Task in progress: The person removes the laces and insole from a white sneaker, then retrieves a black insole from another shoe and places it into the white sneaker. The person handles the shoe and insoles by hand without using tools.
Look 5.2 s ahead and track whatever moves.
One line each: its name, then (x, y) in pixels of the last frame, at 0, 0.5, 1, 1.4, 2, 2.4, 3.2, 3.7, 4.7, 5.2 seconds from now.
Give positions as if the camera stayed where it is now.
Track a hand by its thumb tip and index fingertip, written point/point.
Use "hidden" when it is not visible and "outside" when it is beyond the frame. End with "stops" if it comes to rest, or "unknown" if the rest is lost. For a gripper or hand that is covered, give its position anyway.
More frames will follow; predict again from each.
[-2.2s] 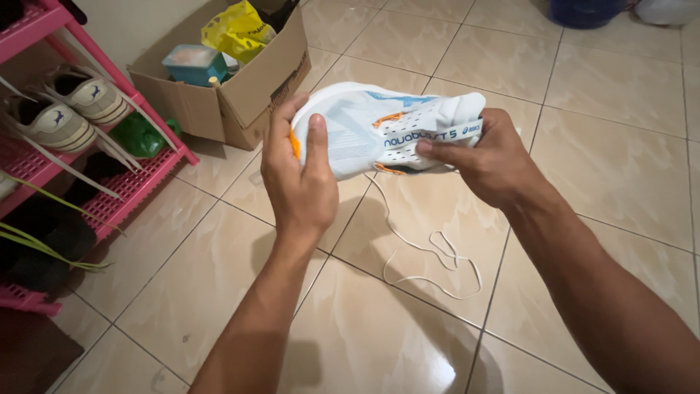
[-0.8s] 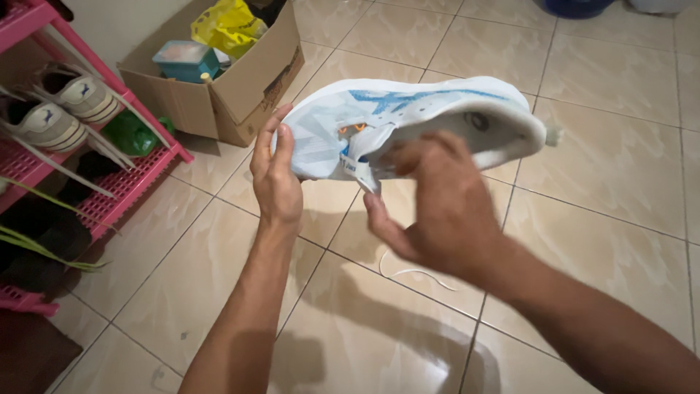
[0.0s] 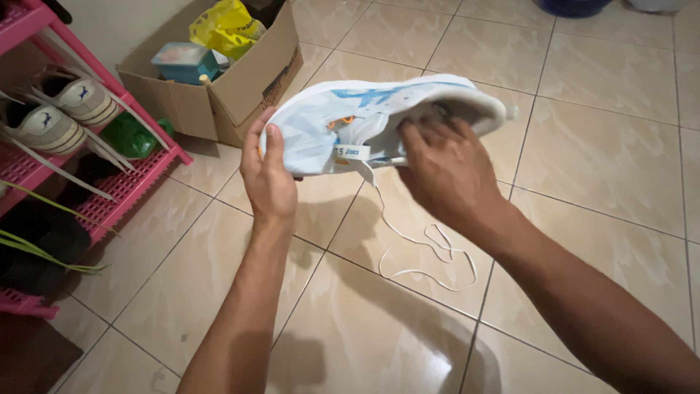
white and light blue sneaker: (377, 123) (371, 129) (366, 150) (367, 170) (360, 182) (368, 202) (356, 208) (346, 208) (304, 216) (321, 154)
white insole: hidden hidden hidden hidden hidden hidden hidden (364, 224) (349, 198) (391, 208)
left hand: (269, 122)/(274, 105) (272, 122)/(273, 112) (306, 139)/(293, 124) (312, 151)/(302, 143) (318, 162)/(309, 151) (333, 182)/(324, 173) (323, 194)/(298, 192) (359, 237)/(339, 212) (298, 211)/(305, 210) (334, 197)/(314, 159)
right hand: (409, 163)/(410, 137) (380, 172)/(400, 106) (391, 164)/(383, 149) (395, 191)/(389, 173) (398, 194)/(380, 179) (389, 210)/(374, 205) (379, 220)/(388, 204) (372, 220)/(366, 202) (399, 200)/(383, 187) (412, 227)/(409, 208)

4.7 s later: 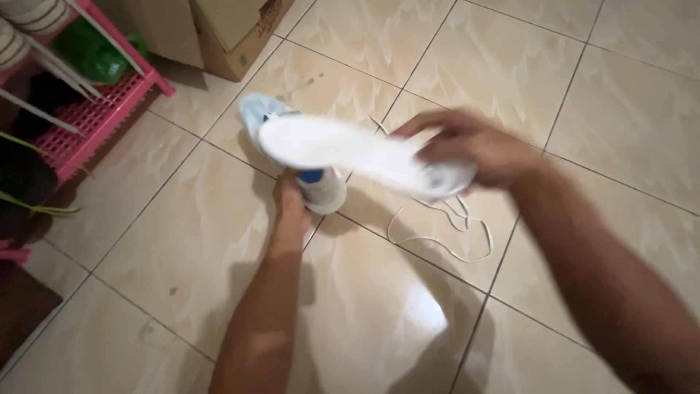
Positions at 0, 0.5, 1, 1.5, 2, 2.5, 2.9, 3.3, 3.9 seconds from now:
white and light blue sneaker: (301, 171) (328, 91) (380, 83) (380, 88) (383, 106) (372, 110) (393, 113) (390, 117) (330, 161)
white insole: (361, 153) (403, 166) (404, 235) stops
left hand: (294, 165)/(301, 163) (345, 151)/(319, 99) (397, 168)/(347, 93) (362, 146)/(375, 124) (356, 136)/(379, 135) (398, 159)/(350, 133) (427, 183)/(354, 128) (425, 180)/(345, 126) (330, 168)/(311, 172)
right hand: (427, 159)/(405, 141) (428, 190)/(425, 167) (428, 139)/(426, 76) (438, 115)/(414, 94) (428, 106)/(435, 117) (410, 121)/(396, 116) (390, 120)/(389, 95) (400, 117)/(398, 92) (391, 154)/(388, 158)

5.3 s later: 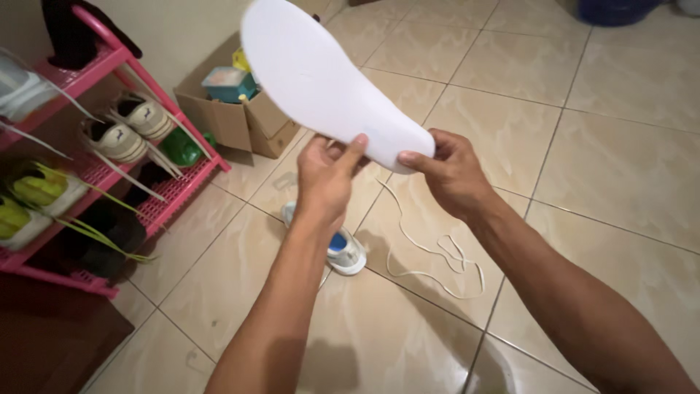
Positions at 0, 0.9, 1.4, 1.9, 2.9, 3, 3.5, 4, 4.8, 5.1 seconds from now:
white insole: (328, 93) (308, 131) (309, 120) (307, 131) (309, 173) (308, 184) (306, 193) (288, 219) (279, 273) (279, 273)
left hand: (365, 136)/(358, 121) (351, 171)/(358, 159) (369, 171)/(358, 157) (369, 180)/(365, 161) (322, 178)/(330, 161) (307, 178)/(318, 162) (299, 180)/(313, 173) (304, 236)/(293, 229) (235, 295)/(211, 279) (244, 296)/(217, 277)
right hand: (403, 156)/(402, 146) (389, 185)/(396, 167) (390, 183)/(391, 172) (389, 182)/(391, 175) (375, 210)/(375, 215) (367, 219)/(366, 225) (350, 225)/(359, 241) (311, 239)/(318, 244) (163, 169)/(166, 163) (123, 142)/(123, 131)

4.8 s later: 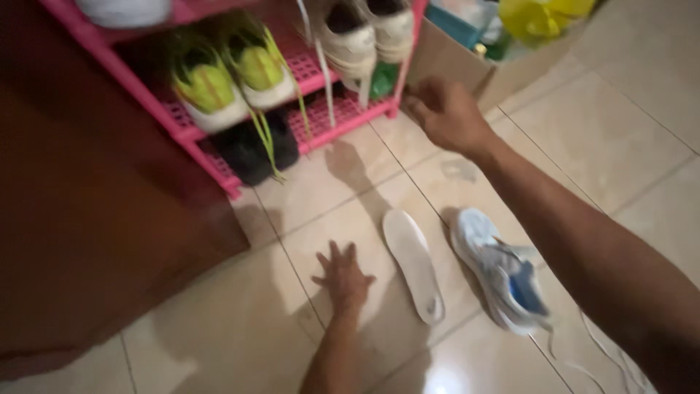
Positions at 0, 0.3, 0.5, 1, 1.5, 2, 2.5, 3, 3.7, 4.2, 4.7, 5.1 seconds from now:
black insole: hidden hidden hidden hidden hidden (350, 11) outside (517, 82) outside outside (615, 257) (587, 251)
left hand: (373, 278)/(351, 242) (375, 280)/(351, 239) (376, 282)/(352, 240) (375, 285)/(352, 243) (374, 280)/(353, 239) (374, 281)/(351, 240) (372, 278)/(349, 234) (367, 266)/(335, 239) (674, 171)/(621, 190) outside (574, 279)/(557, 262) (425, 308)/(386, 303)
right hand: (412, 103)/(413, 95) (352, 27)/(357, 11) (346, 33)/(350, 19) (332, 40)/(337, 25) (332, 30)/(338, 20) outside outside (604, 155)/(615, 121) outside outside (633, 342)/(632, 344) (569, 312)/(573, 300)

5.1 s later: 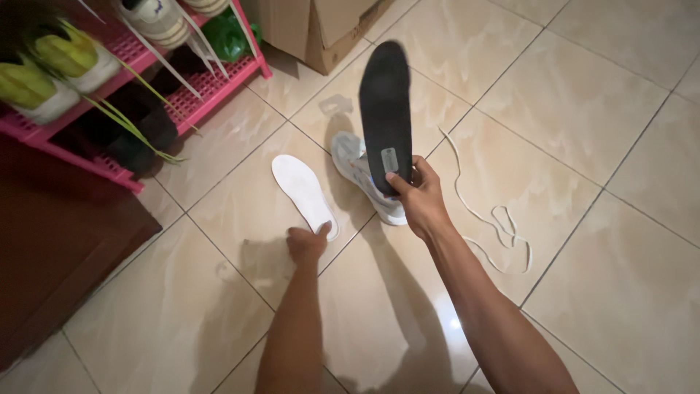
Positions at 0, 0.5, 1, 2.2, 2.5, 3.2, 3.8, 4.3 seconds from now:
white insole: (304, 196) (309, 133) (401, 34) outside (516, 27) (518, 2) (516, 6) outside
black insole: (386, 118) (403, 113) (497, 39) (594, 4) (583, 2) outside (604, 64) (614, 22)
left hand: (328, 228)/(296, 236) (339, 168)/(340, 162) (416, 120)/(427, 113) (533, 102)/(522, 14) (525, 68)/(522, 32) (569, 75)/(539, 60) (514, 63)/(504, 40) (529, 89)/(476, 12)
right hand: (389, 174)/(394, 165) (404, 167)/(409, 150) (482, 136)/(493, 134) (595, 121)/(564, 102) (620, 115)/(616, 93) (587, 148)/(573, 111) (630, 111)/(587, 99) (650, 100)/(616, 105)

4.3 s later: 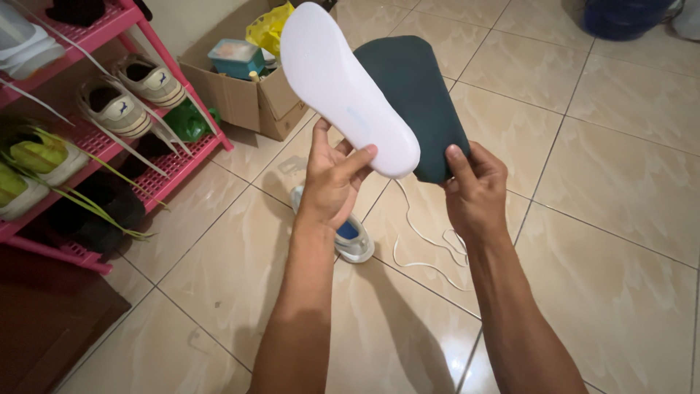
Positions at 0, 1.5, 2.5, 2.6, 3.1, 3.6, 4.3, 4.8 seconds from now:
white insole: (345, 90) (317, 112) (272, 59) (273, 56) (276, 62) (279, 61) (297, 89) (323, 92)
black insole: (416, 104) (414, 111) (354, 134) (354, 132) (349, 133) (348, 132) (416, 119) (409, 119)
left hand: (372, 150)/(339, 108) (361, 148)/(356, 129) (326, 121)/(333, 117) (325, 120)/(332, 118) (318, 119)/(323, 121) (317, 119)/(323, 119) (344, 142)/(346, 125) (343, 143)/(345, 122)
right hand: (451, 145)/(439, 150) (429, 161)/(430, 162) (438, 174)/(449, 149) (432, 170)/(445, 149) (431, 167)/(430, 170) (429, 168)/(435, 170) (457, 157)/(464, 162) (454, 158)/(461, 163)

